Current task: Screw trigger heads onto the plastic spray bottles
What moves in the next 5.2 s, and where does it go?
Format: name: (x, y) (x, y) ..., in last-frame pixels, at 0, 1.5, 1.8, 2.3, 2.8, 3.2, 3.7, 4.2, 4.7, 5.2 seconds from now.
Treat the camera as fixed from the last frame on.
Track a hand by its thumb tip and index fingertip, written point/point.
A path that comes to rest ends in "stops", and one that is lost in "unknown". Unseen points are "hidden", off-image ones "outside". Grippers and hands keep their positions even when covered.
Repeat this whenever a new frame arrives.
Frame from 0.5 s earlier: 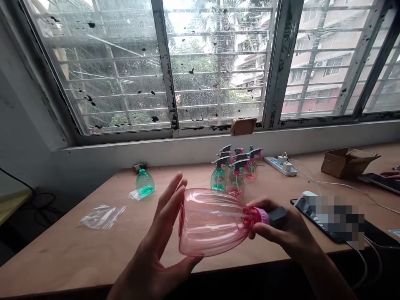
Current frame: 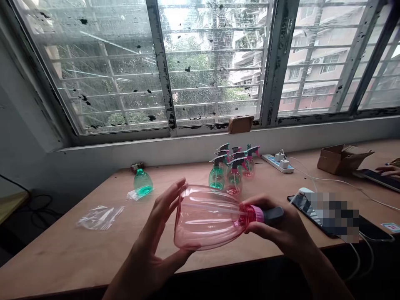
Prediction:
pink spray bottle with trigger head: (211, 217) (211, 214) (210, 212) (213, 212) (211, 225) (207, 234) (202, 232) (201, 225) (197, 221) (195, 217)
left hand: (193, 241)/(174, 189) (187, 238)/(181, 199) (190, 236)/(182, 191) (188, 235)/(184, 202) (194, 264)/(180, 197) (187, 285)/(185, 194) (163, 247)/(184, 188) (175, 229)/(184, 184) (190, 218)/(181, 192) (185, 209)/(181, 190)
right hand: (243, 225)/(240, 213) (243, 229)/(241, 213) (241, 231)/(240, 215) (247, 226)/(242, 219) (247, 228)/(242, 219) (239, 256)/(245, 227) (236, 274)/(236, 238) (233, 243)/(235, 227) (226, 222)/(226, 220) (221, 217)/(225, 218)

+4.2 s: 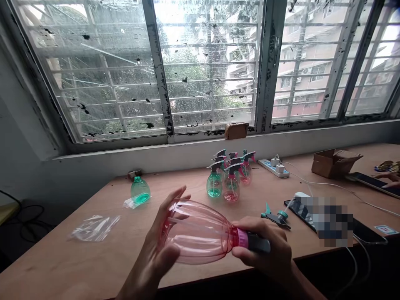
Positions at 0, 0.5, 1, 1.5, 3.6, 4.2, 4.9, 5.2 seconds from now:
pink spray bottle with trigger head: (200, 232) (196, 228) (194, 225) (196, 221) (248, 185) stops
green plastic bottle: (140, 192) (140, 192) (140, 192) (140, 192) hidden (206, 243) (200, 233) (202, 234)
teal and grey trigger head: (276, 218) (276, 218) (276, 218) (276, 218) hidden (245, 259) (270, 214) (262, 217)
left hand: (173, 236)/(183, 192) (188, 225)/(180, 199) (183, 216)/(179, 198) (183, 229)/(181, 200) unknown
right hand: (230, 249)/(232, 233) (224, 228)/(225, 227) (219, 223)/(224, 225) (224, 217)/(226, 222) (258, 212)/(260, 201) (251, 272)/(234, 257) (266, 208)/(262, 212) (259, 212)/(254, 215)

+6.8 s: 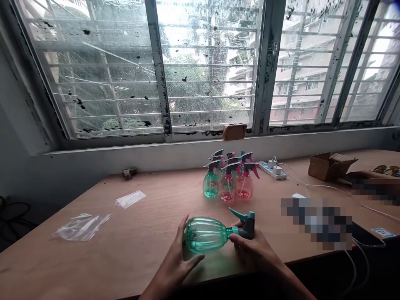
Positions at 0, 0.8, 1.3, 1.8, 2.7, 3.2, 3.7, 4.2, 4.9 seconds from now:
left hand: (200, 253)/(188, 215) (198, 257)/(187, 223) unknown

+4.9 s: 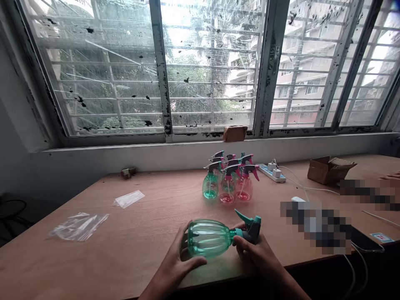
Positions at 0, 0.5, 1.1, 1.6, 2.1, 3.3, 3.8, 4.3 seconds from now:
left hand: (203, 255)/(195, 220) (195, 245)/(191, 218) (200, 252)/(194, 219) (198, 248)/(196, 220) (201, 253)/(191, 216) (196, 245)/(195, 219) stops

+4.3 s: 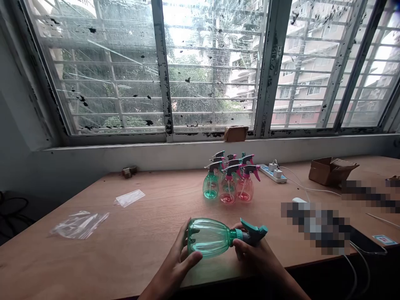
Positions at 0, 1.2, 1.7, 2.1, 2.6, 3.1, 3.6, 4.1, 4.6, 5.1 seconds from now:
green plastic bottle: (209, 238) (208, 235) (209, 236) (210, 234) (211, 235) (210, 236) (209, 236) (209, 236) (211, 233) (211, 229)
left hand: (196, 248)/(192, 216) (198, 245)/(194, 218) (196, 246)/(193, 218) (200, 251)/(192, 218) (199, 252)/(192, 216) (200, 253)/(194, 217) (200, 250)/(192, 216) (204, 256)/(194, 215) (201, 251)/(193, 215) (197, 249)/(193, 217)

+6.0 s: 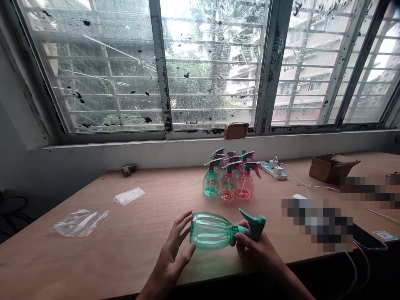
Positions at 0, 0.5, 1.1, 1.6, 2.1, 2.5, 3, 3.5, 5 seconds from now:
green plastic bottle: (211, 231) (211, 236) (211, 231) (210, 232) (210, 228) (209, 230) (210, 235) (213, 235) (209, 246)
left hand: (192, 241)/(193, 218) (193, 241)/(192, 216) (195, 244)/(193, 215) (193, 241)/(192, 215) (194, 241)/(194, 216) (192, 240)/(191, 218) (197, 246)/(188, 214) (197, 250)/(193, 217) (202, 255)/(197, 227)
right hand: (235, 231)/(234, 233) (235, 230)/(234, 230) (234, 234)/(233, 231) (233, 235)/(232, 232) (233, 234)/(232, 232) (233, 235)/(232, 232) (234, 234)/(235, 234) (234, 230)/(238, 240) (237, 228)/(238, 241)

